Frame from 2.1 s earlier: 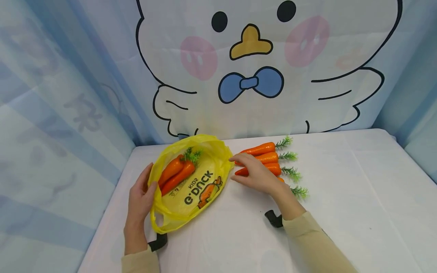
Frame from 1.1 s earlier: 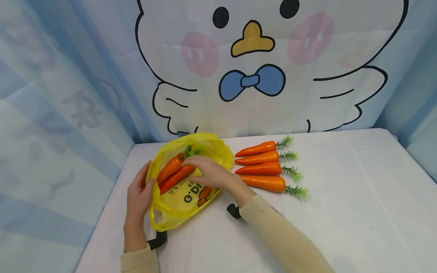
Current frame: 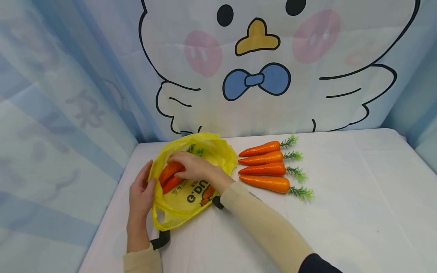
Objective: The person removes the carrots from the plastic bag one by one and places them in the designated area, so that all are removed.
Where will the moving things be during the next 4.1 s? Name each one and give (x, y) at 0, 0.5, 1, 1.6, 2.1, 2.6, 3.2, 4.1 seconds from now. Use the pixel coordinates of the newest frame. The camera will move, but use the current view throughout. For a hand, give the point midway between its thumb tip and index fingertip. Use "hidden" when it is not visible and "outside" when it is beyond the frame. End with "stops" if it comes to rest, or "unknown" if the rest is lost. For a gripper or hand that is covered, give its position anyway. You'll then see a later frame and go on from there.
orange toy carrot: (171, 170) (171, 171) (176, 178) (177, 177) (179, 174) (184, 170) (199, 162) (242, 154)
orange toy carrot: (178, 180) (176, 182) (187, 189) (195, 188) stops
right hand: (173, 167) (174, 167) (180, 174) (184, 175) (186, 171) (193, 167) (209, 161) (250, 154)

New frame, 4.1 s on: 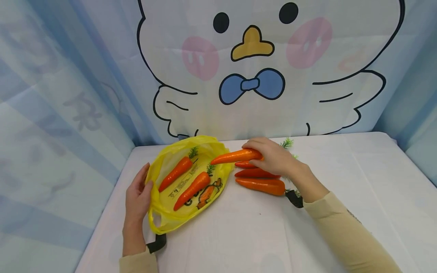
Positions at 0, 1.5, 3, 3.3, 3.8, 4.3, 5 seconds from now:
orange toy carrot: (238, 156) (293, 144) (306, 152) (306, 152) (307, 154) stops
right hand: (247, 156) (300, 145) (314, 151) (313, 151) (313, 151) (312, 148) (301, 144)

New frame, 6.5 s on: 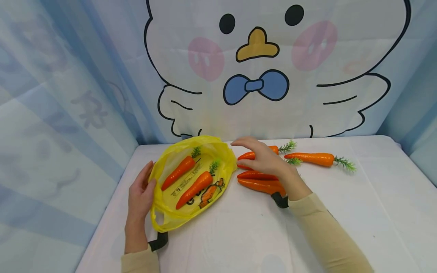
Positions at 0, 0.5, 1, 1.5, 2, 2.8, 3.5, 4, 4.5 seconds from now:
orange toy carrot: (195, 188) (195, 188) (195, 188) (195, 188) (195, 188) (194, 191) (193, 188) (196, 183) (202, 176)
right hand: (235, 154) (218, 164) (209, 170) (202, 174) (200, 180) (201, 183) (201, 180) (204, 176) (212, 170)

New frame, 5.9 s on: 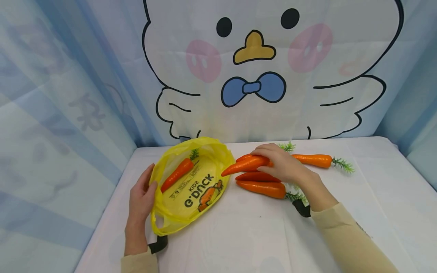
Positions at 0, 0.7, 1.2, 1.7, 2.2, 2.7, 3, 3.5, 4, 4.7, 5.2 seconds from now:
orange toy carrot: (246, 165) (272, 162) (291, 164) (305, 166) (310, 169) (312, 172) (313, 173) stops
right hand: (255, 162) (283, 160) (299, 164) (313, 166) (318, 170) (320, 172) (321, 173) (322, 174) (322, 174) (320, 167) (309, 163)

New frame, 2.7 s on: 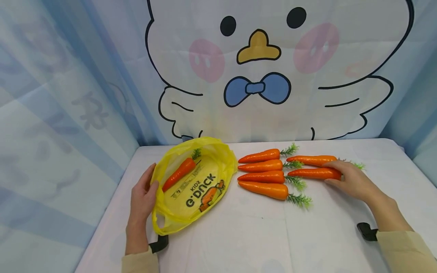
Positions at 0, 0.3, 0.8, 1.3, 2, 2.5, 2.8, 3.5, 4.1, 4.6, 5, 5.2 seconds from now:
right hand: (323, 174) (324, 174) (325, 175) (325, 175) (324, 169) (312, 164) (302, 162) (279, 160) (256, 161) (234, 164) (219, 166) (212, 169)

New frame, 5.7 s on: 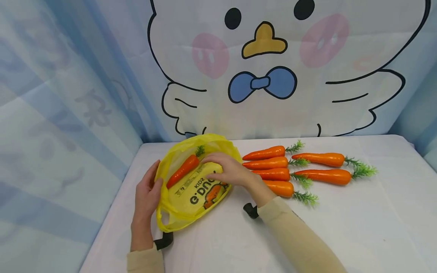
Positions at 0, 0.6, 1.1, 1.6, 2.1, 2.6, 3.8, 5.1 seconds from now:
orange toy carrot: (184, 171) (184, 171) (183, 171) (183, 171) (182, 172) (183, 172) (186, 180) (191, 178)
right hand: (204, 170) (197, 167) (191, 166) (188, 165) (187, 165) (188, 168) (193, 176) (198, 174)

